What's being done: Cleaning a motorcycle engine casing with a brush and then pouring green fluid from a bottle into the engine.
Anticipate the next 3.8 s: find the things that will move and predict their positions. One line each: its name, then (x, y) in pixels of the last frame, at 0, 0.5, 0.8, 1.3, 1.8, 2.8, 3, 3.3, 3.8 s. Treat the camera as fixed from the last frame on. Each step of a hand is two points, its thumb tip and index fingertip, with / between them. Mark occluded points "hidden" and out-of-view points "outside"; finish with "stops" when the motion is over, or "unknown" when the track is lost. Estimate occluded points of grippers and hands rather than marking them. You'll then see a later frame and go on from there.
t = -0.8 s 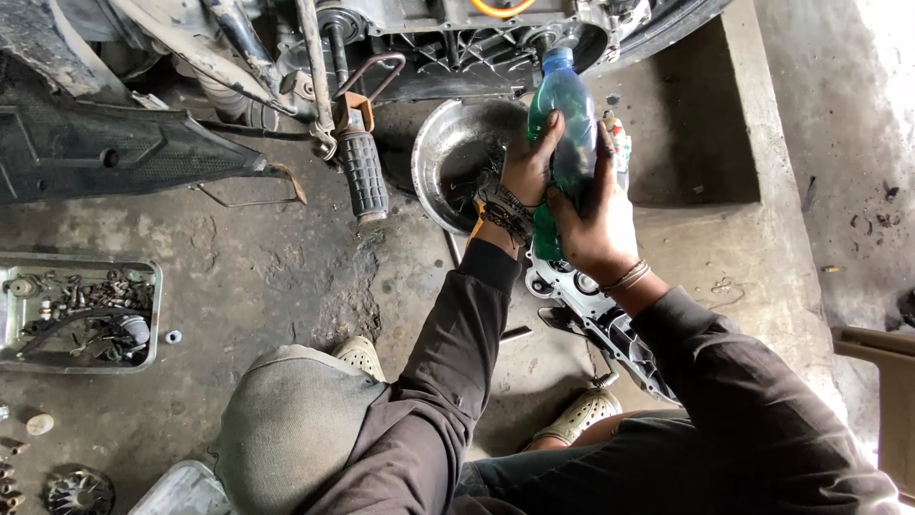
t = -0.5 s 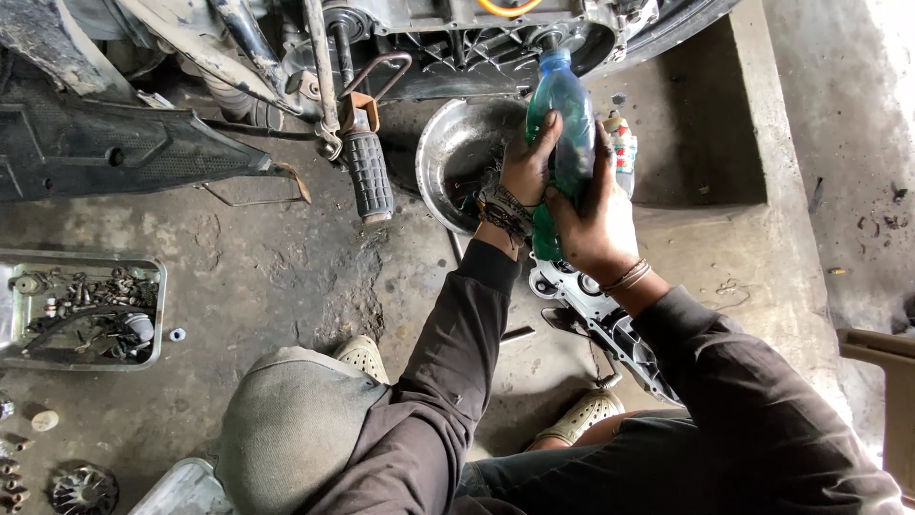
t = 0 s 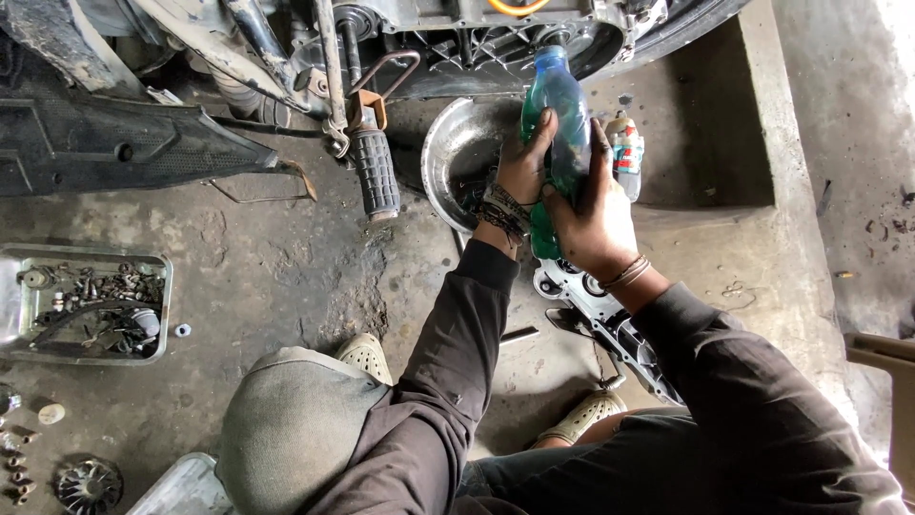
green plastic bottle with blue top: (558, 146) (557, 148) (568, 152) (569, 147) (557, 146) (541, 137) (535, 135) (530, 140) (547, 154)
left hand: (562, 116)/(563, 117) (561, 99)/(564, 103) (544, 141)/(553, 95) (548, 99)/(558, 113) (526, 97)/(560, 117) (516, 114)/(503, 85) (493, 95)/(514, 92) (507, 118)/(490, 91) (524, 134)/(511, 102)
right hand: (547, 188)/(593, 108) (539, 198)/(592, 119) (549, 194)/(593, 116) (551, 189)/(596, 111) (543, 191)/(579, 110) (530, 181)/(560, 93) (523, 183)/(557, 95) (521, 186)/(557, 101) (536, 191)/(574, 116)

